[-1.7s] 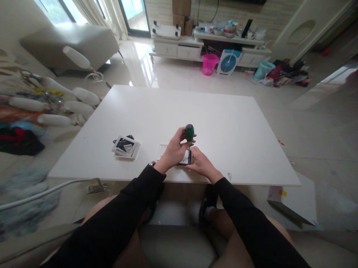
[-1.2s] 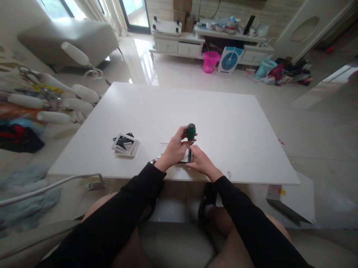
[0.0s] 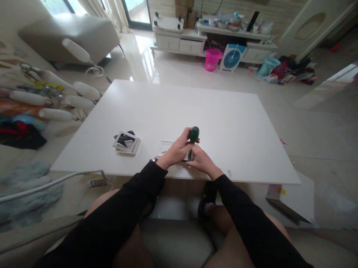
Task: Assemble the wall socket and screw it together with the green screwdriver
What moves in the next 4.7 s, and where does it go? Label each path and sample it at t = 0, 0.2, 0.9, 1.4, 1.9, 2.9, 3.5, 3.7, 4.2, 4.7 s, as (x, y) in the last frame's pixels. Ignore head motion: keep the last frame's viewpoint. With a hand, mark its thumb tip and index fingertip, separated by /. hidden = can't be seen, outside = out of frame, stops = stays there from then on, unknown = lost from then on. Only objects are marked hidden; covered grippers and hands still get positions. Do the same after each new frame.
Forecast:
left hand: (194, 144)/(196, 135) (197, 144)/(195, 138) (194, 143)/(197, 130) (196, 147)/(195, 133) (194, 139)/(200, 127) (196, 137)/(200, 130) (194, 138)/(199, 128) (192, 137)/(200, 130) stops

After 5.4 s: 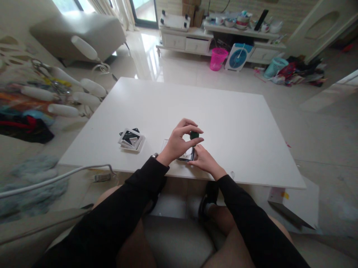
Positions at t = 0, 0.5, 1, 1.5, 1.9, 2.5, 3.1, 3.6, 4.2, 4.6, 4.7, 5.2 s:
left hand: (202, 139)/(203, 134) (198, 136)/(204, 131) (196, 134)/(203, 127) (196, 137)/(203, 131) (195, 136)/(205, 129) (195, 135)/(205, 127) (193, 134)/(202, 125) (193, 136)/(202, 123) (201, 141)/(207, 130) (197, 139)/(207, 131) (202, 141)/(207, 133) (198, 141)/(206, 131)

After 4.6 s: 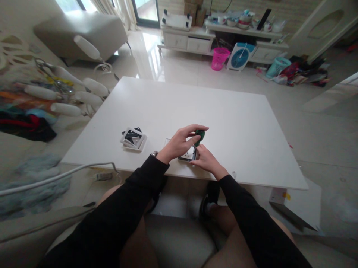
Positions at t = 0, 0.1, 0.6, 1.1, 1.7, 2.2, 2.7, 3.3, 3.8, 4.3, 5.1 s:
green-handled screwdriver: (200, 138) (200, 137) (198, 138) (196, 136) (169, 131) (172, 132) (170, 128) (171, 124) (175, 125) (175, 124) (177, 124)
small metal screw: hidden hidden hidden hidden (169, 150) (169, 150) (169, 148) (173, 145) (180, 147) (182, 147) (184, 147)
left hand: (199, 138)/(209, 130) (204, 141)/(209, 132) (200, 140)/(208, 131) (198, 136)/(201, 123) (172, 127)/(174, 120) (175, 130)/(177, 122) (172, 124)/(173, 116) (173, 120)/(171, 107) (175, 119)/(174, 106) (176, 119)/(175, 105) (180, 120)/(178, 104)
right hand: (190, 162)/(191, 151) (190, 162)/(191, 150) (189, 162)/(190, 147) (190, 162)/(191, 148) (192, 162)/(192, 144) (189, 158)/(192, 142) (192, 152)/(191, 145) (185, 152)/(184, 147) (180, 151)/(182, 144) (183, 148)/(185, 144) (184, 147)/(187, 144)

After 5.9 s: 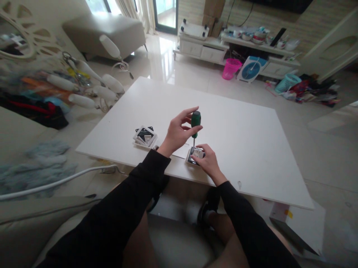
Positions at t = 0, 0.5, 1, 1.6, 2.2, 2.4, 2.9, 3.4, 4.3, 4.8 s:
green-handled screwdriver: (195, 127) (195, 128) (197, 130) (198, 131) (198, 131) (198, 132) (199, 132) stops
left hand: (201, 128)/(199, 108) (199, 127)/(199, 109) (200, 130)/(202, 113) (200, 132)/(203, 115) (201, 132)/(204, 115) (201, 133)/(205, 116) (202, 133)/(205, 117) (203, 134)/(207, 118) (203, 135)/(208, 119) (203, 135)/(208, 124)
right hand: (192, 155)/(195, 149) (193, 164)/(196, 148) stops

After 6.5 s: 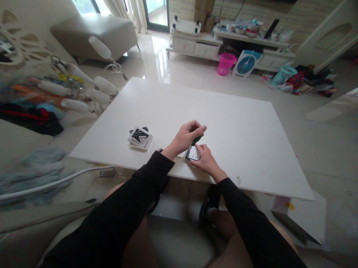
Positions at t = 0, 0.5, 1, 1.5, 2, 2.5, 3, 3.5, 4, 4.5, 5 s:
green-handled screwdriver: (197, 138) (199, 136) (195, 135) (197, 138) (198, 136) (194, 135) (194, 134) (192, 135) (195, 136) (193, 134) (194, 131)
left hand: (209, 126)/(200, 132) (208, 131)/(204, 131) (201, 125)/(202, 125) (205, 126)/(207, 133) (209, 134)/(202, 132) (199, 132)/(201, 128) (202, 133)/(197, 129) (195, 136)/(199, 131) (203, 142)/(194, 133) (204, 136)/(199, 131) (201, 135)/(199, 128)

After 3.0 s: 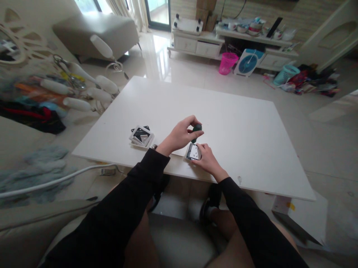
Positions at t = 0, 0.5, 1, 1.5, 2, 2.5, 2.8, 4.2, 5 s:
green-handled screwdriver: (196, 133) (194, 134) (197, 135) (195, 133) (196, 130) (186, 121) (184, 127) (189, 142) (187, 143)
left hand: (204, 132)/(199, 128) (196, 135)/(201, 130) (205, 141)/(196, 132) (205, 135)/(201, 130) (202, 134)/(201, 127) (194, 120)/(191, 117) (190, 130)/(188, 129) (189, 145)/(190, 146) (188, 147)/(186, 148)
right hand: (191, 161)/(194, 144) (191, 161)/(195, 144) (192, 161)/(194, 145) (192, 161)/(194, 145) (191, 161)/(194, 144) (193, 161)/(195, 144) (195, 160)/(195, 143) (197, 156)/(198, 137) (196, 157)/(196, 139)

